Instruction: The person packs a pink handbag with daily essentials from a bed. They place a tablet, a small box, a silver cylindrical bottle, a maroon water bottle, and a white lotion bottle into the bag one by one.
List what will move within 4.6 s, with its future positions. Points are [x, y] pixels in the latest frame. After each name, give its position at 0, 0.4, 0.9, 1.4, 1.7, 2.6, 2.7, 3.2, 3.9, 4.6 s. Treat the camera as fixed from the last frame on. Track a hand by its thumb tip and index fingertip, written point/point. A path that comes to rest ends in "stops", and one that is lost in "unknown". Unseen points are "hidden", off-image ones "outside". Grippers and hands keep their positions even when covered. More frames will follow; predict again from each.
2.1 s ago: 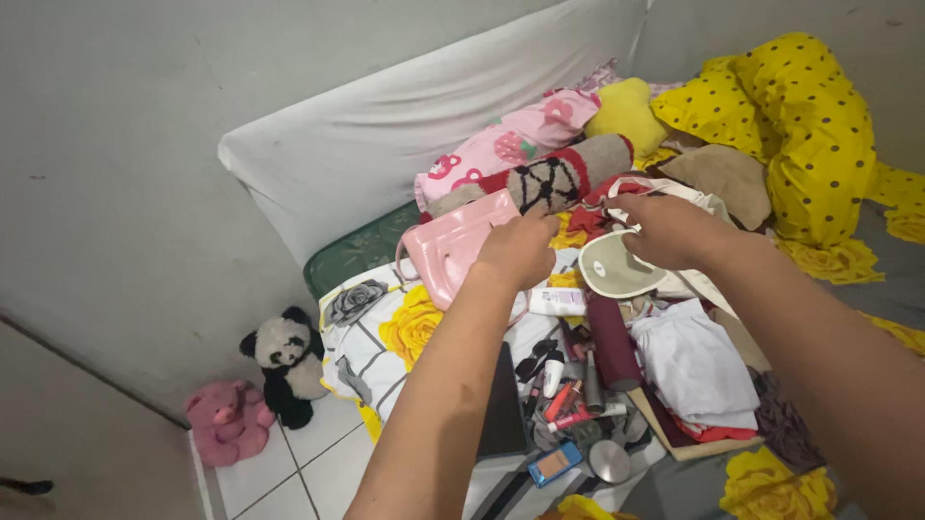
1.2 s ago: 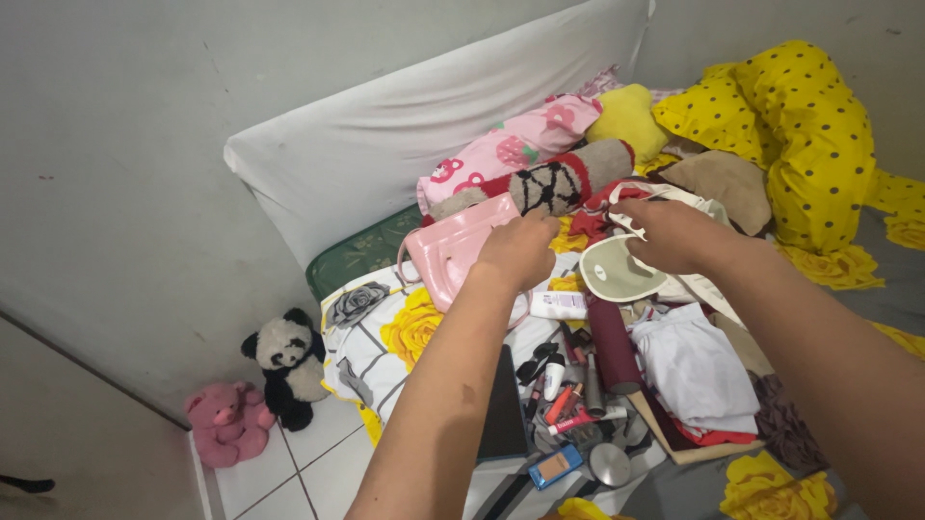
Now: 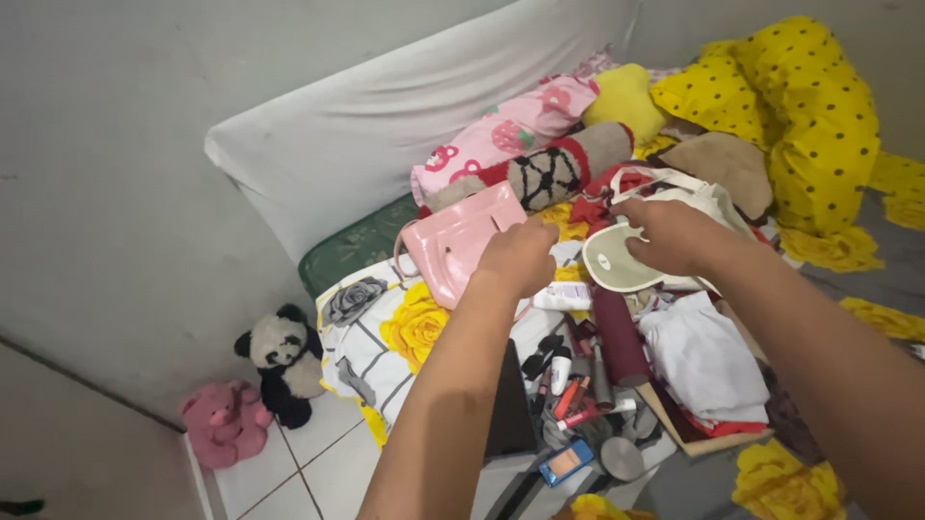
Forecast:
left hand: [543, 260]/[548, 246] [539, 252]/[546, 243] [538, 240]/[547, 229] [561, 241]/[567, 233] [563, 248]/[567, 242] [517, 268]/[522, 257] [505, 265]/[506, 258] [491, 262]/[492, 252] [478, 254]/[473, 247] [483, 269]/[472, 270]
right hand: [631, 245]/[616, 209] [615, 241]/[601, 211] [623, 234]/[616, 216] [647, 246]/[635, 218] [650, 253]/[636, 228] [605, 248]/[592, 224] [585, 246]/[579, 223] [562, 235]/[552, 214] [544, 239]/[531, 224] [538, 246]/[522, 233]

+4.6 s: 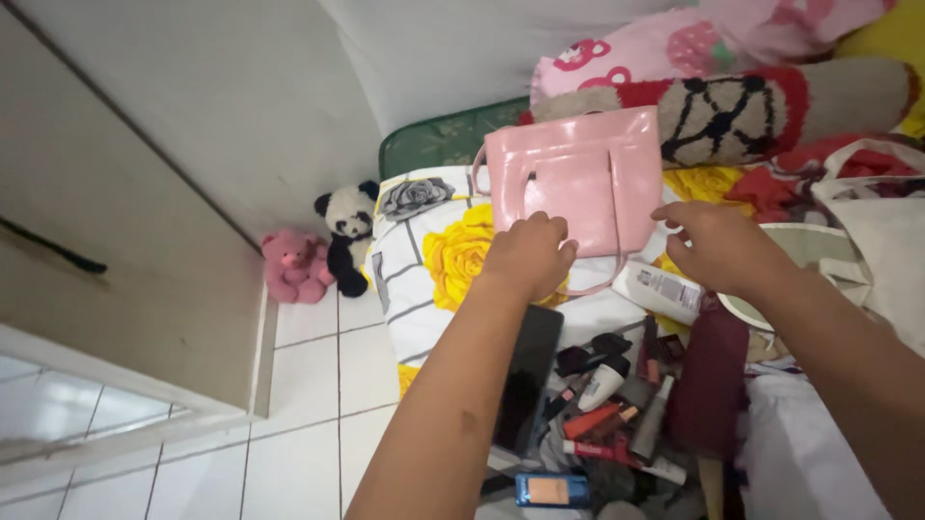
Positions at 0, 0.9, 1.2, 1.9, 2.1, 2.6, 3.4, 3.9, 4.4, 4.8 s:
left hand: [572, 245]/[559, 238] [626, 316]/[599, 306] [640, 327]/[612, 321] [690, 318]/[661, 311] [672, 318]/[644, 313] [626, 328]/[602, 327] [552, 311]/[532, 311] [529, 321]/[513, 311] [542, 359]/[527, 322] [577, 398]/[538, 341]
right hand: [674, 243]/[659, 214] [702, 293]/[684, 267] [716, 313]/[695, 282] [759, 311]/[733, 284] [738, 305]/[718, 279] [668, 276]/[653, 254] [599, 301]/[587, 283] [609, 322]/[600, 301] [594, 341]/[585, 321] [614, 360]/[610, 335]

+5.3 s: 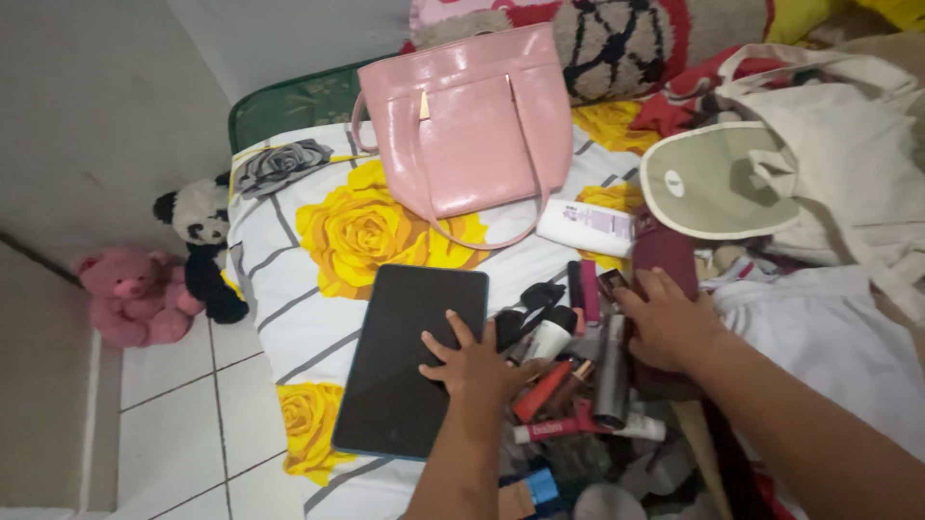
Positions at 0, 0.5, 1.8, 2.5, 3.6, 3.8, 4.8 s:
maroon water bottle: [665, 296] [665, 296] [665, 296] [665, 296] [627, 299] [633, 284] [657, 290]
silver cylindrical bottle: [611, 373] [611, 373] [590, 357] [587, 368] [559, 346] [577, 359] [584, 348]
left hand: [552, 368]/[490, 321] [524, 346]/[478, 316] [589, 400]/[596, 344] [691, 491]/[666, 410] [617, 372]/[606, 331] [671, 365]/[655, 316] [712, 348]/[682, 306]
right hand: [636, 344]/[620, 288] [676, 399]/[631, 326] [717, 352]/[715, 283] [699, 333]/[708, 291] [632, 318]/[653, 275] [642, 292]/[666, 254] [724, 308]/[720, 270]

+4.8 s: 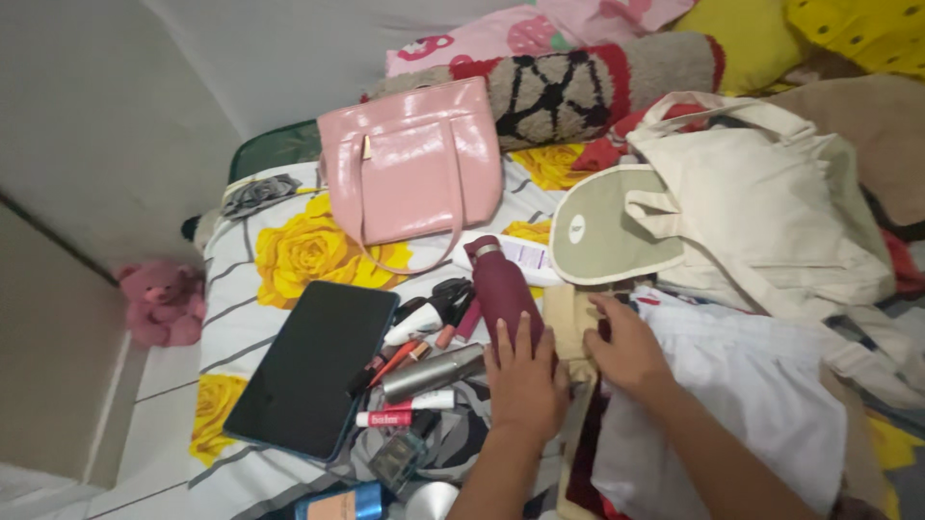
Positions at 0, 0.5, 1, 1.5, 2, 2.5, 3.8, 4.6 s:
pink handbag: [413, 162] [413, 162] [413, 162] [408, 160] [406, 162] [400, 161] [423, 262] [370, 246]
maroon water bottle: [509, 311] [514, 292] [512, 310] [507, 301] [505, 307] [504, 310] [476, 355] [476, 355]
left hand: [563, 366]/[546, 327] [557, 366]/[550, 315] [474, 296]/[468, 284] [438, 287]/[438, 280] [446, 261]/[439, 264] [446, 284]/[439, 265] [445, 414]/[447, 394] [359, 336]/[342, 275]
right hand: [589, 332]/[593, 297] [536, 303]/[543, 274] [494, 305]/[524, 254] [493, 304]/[523, 257] [492, 302]/[522, 259] [500, 309]/[506, 282] [505, 247]/[539, 216] [410, 196]/[461, 145]

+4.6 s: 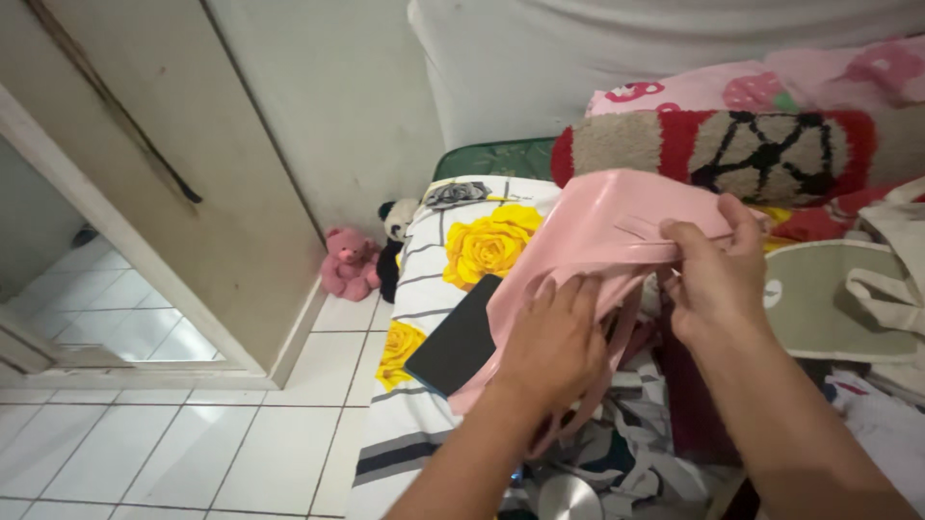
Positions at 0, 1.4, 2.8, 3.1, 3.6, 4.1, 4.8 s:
pink handbag: [600, 260] [432, 379] [445, 345] [441, 364] [476, 410] [430, 395] [405, 375]
left hand: [597, 325]/[595, 274] [448, 306]/[447, 305] [316, 297]/[322, 277] [368, 324]/[393, 296] [406, 333]/[437, 305] [344, 306]/[343, 294] [350, 330]/[344, 313]
right hand: [668, 227]/[722, 195] [453, 330]/[452, 302] [548, 393]/[564, 305] [529, 389]/[525, 309] [471, 411]/[468, 372] [506, 454]/[516, 454] [457, 322]/[445, 311]

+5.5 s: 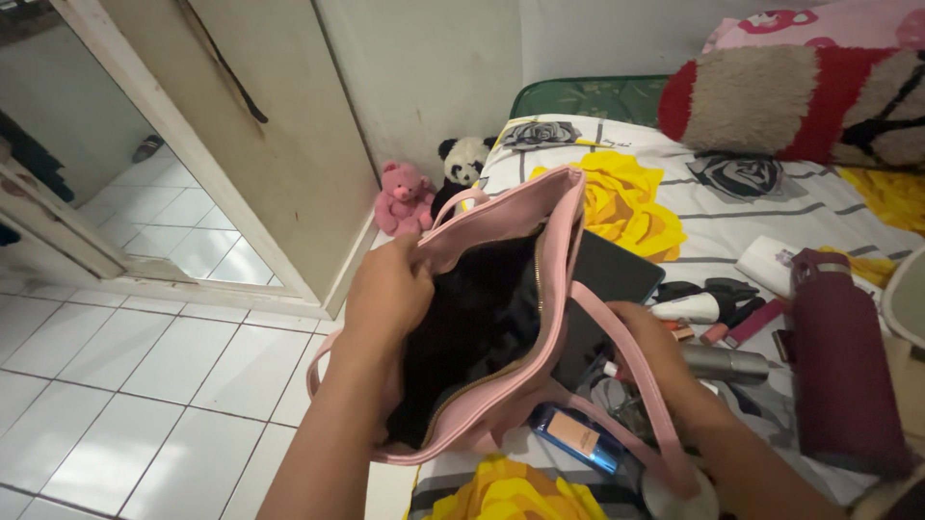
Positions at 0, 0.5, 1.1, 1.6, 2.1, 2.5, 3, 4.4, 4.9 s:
pink handbag: [477, 325] [470, 318] [498, 296] [492, 298] [511, 300] [538, 306] [569, 313] [566, 297] [544, 316]
black tablet in blue case: [607, 296] [607, 296] [611, 290] [607, 282] [630, 278] [691, 281] [862, 279] outside [921, 348]
left hand: [426, 266]/[419, 244] [419, 257]/[416, 232] [441, 219]/[449, 199] [429, 225]/[433, 204] [452, 224]/[455, 205] [473, 234]/[476, 210] [504, 227]/[505, 208] [521, 284]/[536, 258] [515, 296]/[540, 250]
right hand: [616, 334]/[607, 319] [628, 370]/[631, 358] [604, 310]/[600, 309] [606, 317]/[596, 317] [632, 304]/[630, 322] [699, 301]/[719, 294] [852, 282]/[871, 275] outside [909, 251]/[871, 251]

